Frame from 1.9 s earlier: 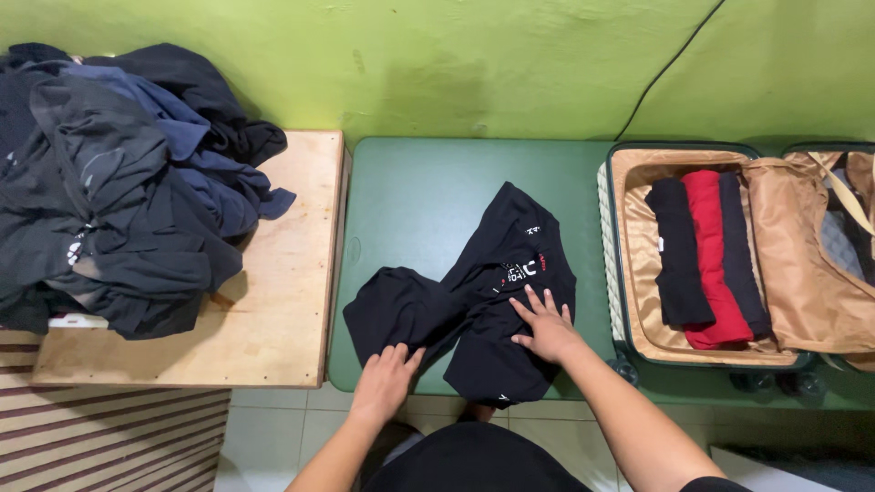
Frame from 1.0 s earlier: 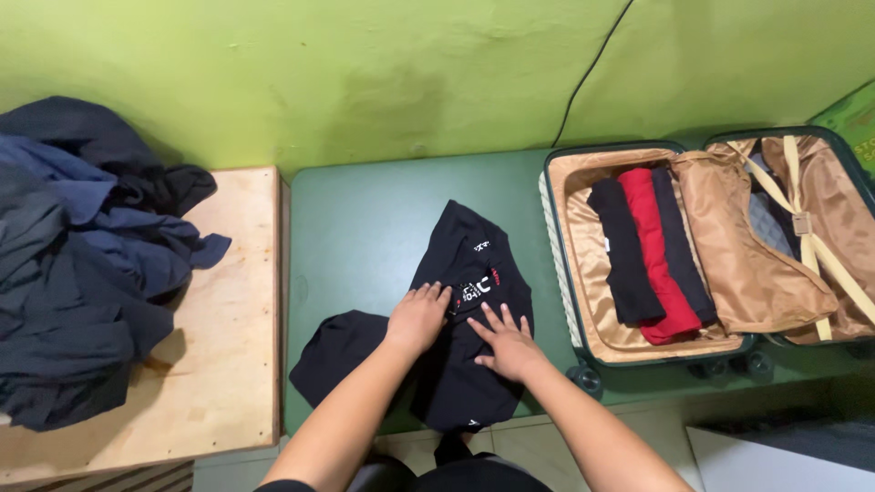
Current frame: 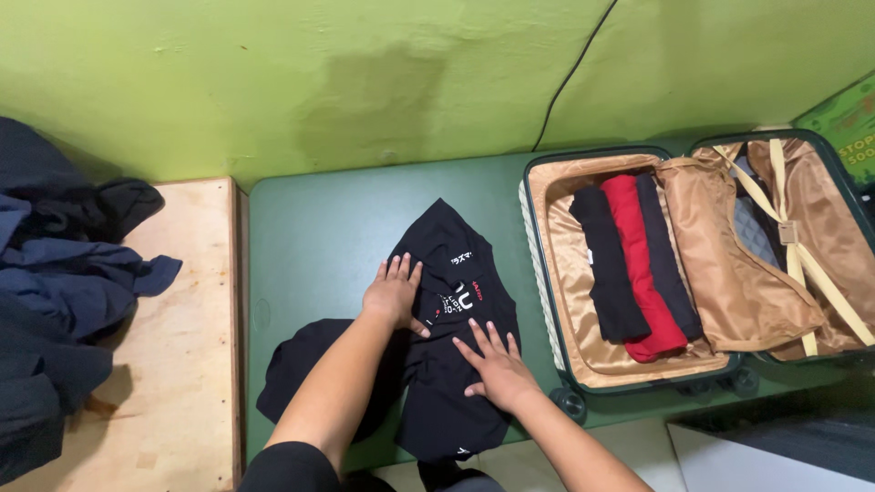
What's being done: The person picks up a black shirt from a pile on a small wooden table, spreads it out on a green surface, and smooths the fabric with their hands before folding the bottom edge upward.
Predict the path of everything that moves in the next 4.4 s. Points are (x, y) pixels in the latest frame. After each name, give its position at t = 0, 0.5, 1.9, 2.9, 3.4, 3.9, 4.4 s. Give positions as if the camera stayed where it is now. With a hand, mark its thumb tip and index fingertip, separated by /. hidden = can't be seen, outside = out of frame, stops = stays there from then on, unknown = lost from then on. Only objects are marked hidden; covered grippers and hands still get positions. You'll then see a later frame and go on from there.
black T-shirt with white print: (407, 342) (408, 331) (419, 301) (422, 295) (415, 296) stops
left hand: (422, 342)/(418, 259) (414, 321)/(421, 242) (444, 224)/(443, 214) (459, 213)/(455, 204) (415, 175)/(402, 162) (447, 267)/(440, 210) (425, 311)/(422, 237)
right hand: (469, 398)/(453, 339) (475, 394)/(455, 337) (489, 363)/(465, 320) stops

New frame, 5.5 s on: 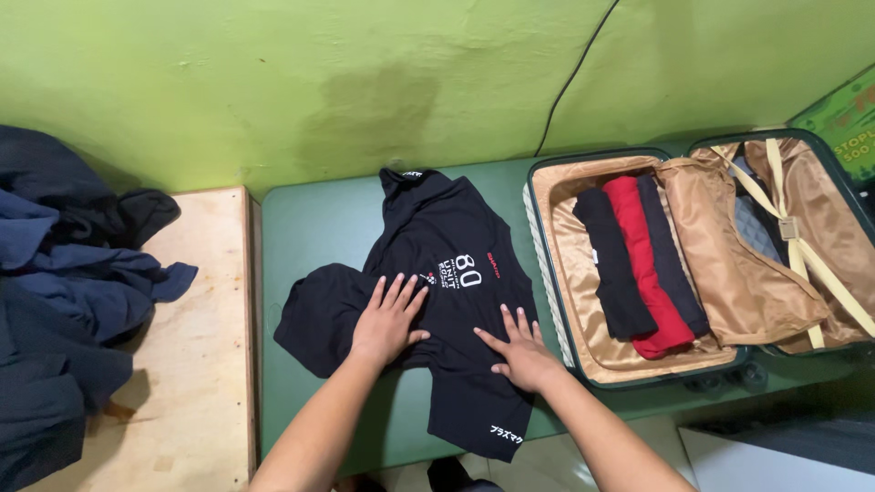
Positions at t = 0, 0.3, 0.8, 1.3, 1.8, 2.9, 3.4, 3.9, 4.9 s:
black T-shirt with white print: (413, 309) (414, 308) (417, 308) (415, 310) (411, 315) (402, 317) (399, 317) (397, 313) (389, 319)
left hand: (428, 337)/(424, 287) (420, 363)/(415, 310) (410, 397)/(396, 323) (405, 416)/(387, 333) (400, 408)/(388, 347) (340, 412)/(337, 365) (330, 423)/(329, 377) (261, 371)/(269, 341) (236, 377)/(238, 362)
right hand: (495, 372)/(475, 331) (483, 385)/(487, 328) (491, 416)/(486, 336) (497, 419)/(489, 340) (484, 413)/(488, 341) (398, 400)/(389, 344) (397, 398)/(387, 342) (397, 395)/(387, 341) (346, 406)/(335, 352)

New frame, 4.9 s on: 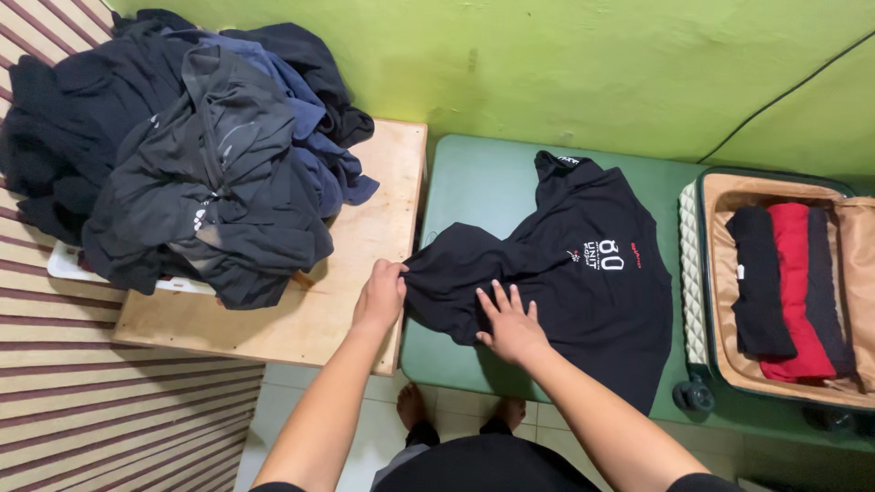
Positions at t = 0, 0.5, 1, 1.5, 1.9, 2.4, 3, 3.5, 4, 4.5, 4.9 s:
left hand: (402, 281)/(405, 270) (377, 297)/(383, 286) (378, 341)/(385, 329) (393, 304)/(391, 303) (423, 244)/(434, 236) (454, 251)/(452, 251) (449, 261)/(454, 248) (441, 265)/(443, 257) (448, 238)/(442, 234) (432, 188)/(427, 190) (423, 168)/(425, 174)
right hand: (480, 337)/(480, 289) (463, 345)/(455, 299) (465, 349)/(455, 309) (478, 343)/(468, 310) (517, 290)/(514, 266) (552, 294)/(539, 261) (553, 300)/(538, 266) stops

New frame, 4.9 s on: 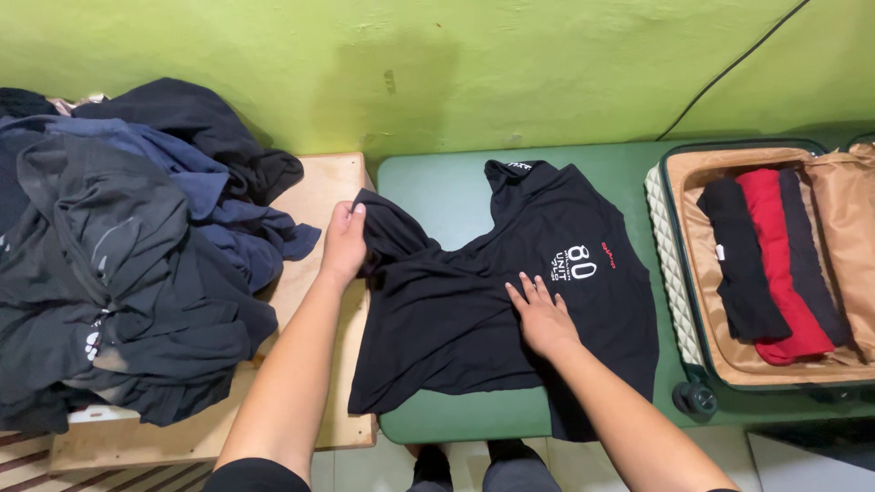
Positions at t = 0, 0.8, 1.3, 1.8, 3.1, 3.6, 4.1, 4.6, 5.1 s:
black T-shirt with white print: (503, 295) (500, 290) (498, 290) (497, 281) (490, 272) (497, 271) (494, 270) (493, 276) (493, 278)
left hand: (361, 206)/(366, 211) (356, 184)/(350, 175) (354, 194)/(348, 190) (352, 192)/(344, 188) (339, 172)/(331, 171) (347, 205)/(332, 186) (377, 256)/(364, 225) (380, 303)/(368, 272) (384, 331)/(374, 302)
right hand: (533, 319)/(509, 283) (533, 319)/(506, 282) (517, 304)/(510, 271) (506, 234)/(490, 215) (491, 184)/(501, 181) (492, 208)/(489, 173) (480, 252)/(482, 218) (481, 293)/(487, 260) (481, 310)/(488, 277)

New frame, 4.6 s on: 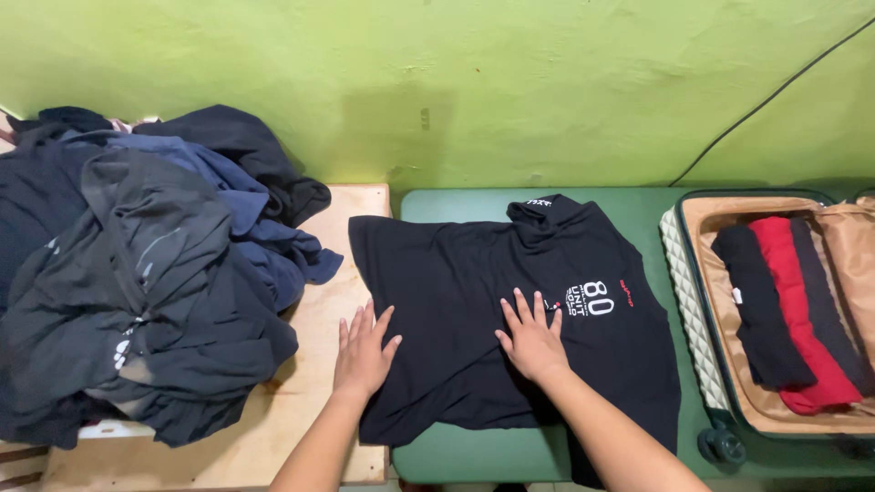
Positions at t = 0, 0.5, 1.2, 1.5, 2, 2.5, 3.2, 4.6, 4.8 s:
black T-shirt with white print: (511, 317) (513, 319) (514, 319) (514, 320) (513, 328) (504, 332) (508, 332) (520, 333) (519, 333)
left hand: (398, 338)/(387, 306) (401, 367)/(392, 337) (385, 407)/(365, 393) (379, 414)/(362, 405) (363, 402)/(359, 402) (356, 396)/(350, 390) (348, 416)/(340, 414) (512, 421)/(491, 376) (518, 421)/(492, 373)
right hand: (498, 333)/(505, 300) (499, 351)/(506, 317) (480, 430)/(488, 382) (482, 427)/(480, 392) (480, 425)/(485, 417) (480, 439)/(487, 430) (483, 454)/(486, 438) (603, 378)/(607, 340) (607, 366)/(612, 328)

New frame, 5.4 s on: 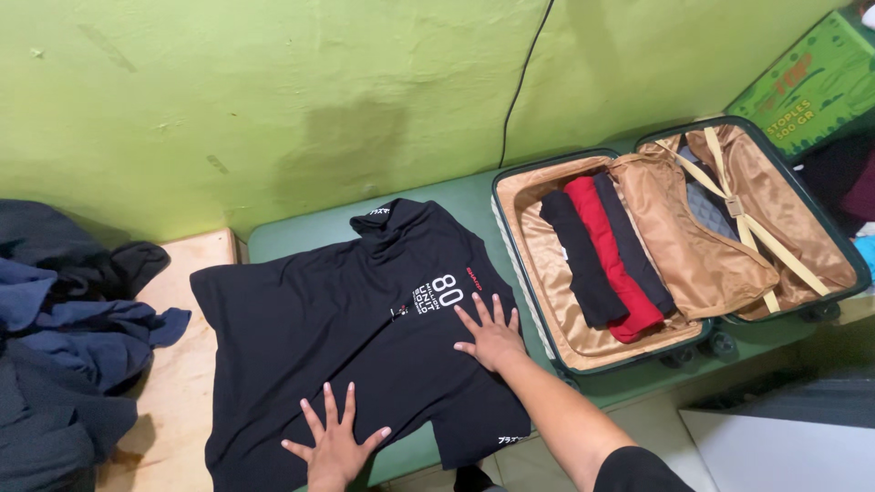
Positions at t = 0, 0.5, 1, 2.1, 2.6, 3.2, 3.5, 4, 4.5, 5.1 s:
black T-shirt with white print: (362, 339) (379, 338) (379, 333) (370, 332) (371, 333) (371, 325) (374, 324) (376, 324) (379, 330) (385, 326)
left hand: (389, 430)/(350, 386) (413, 439)/(366, 384) (419, 419)/(372, 369) (356, 304)/(326, 267) (359, 310)/(321, 264) (364, 306)/(328, 251) (365, 304)/(333, 251) (386, 337)/(355, 297) unknown
right hand: (456, 347)/(457, 306) (472, 346)/(475, 306) (470, 341)/(477, 305) (411, 246)/(400, 216) (406, 258)/(408, 207) (424, 253)/(429, 196) (425, 250)/(429, 200) (436, 285)/(446, 236) (453, 343)/(461, 292) (473, 413)/(472, 345)

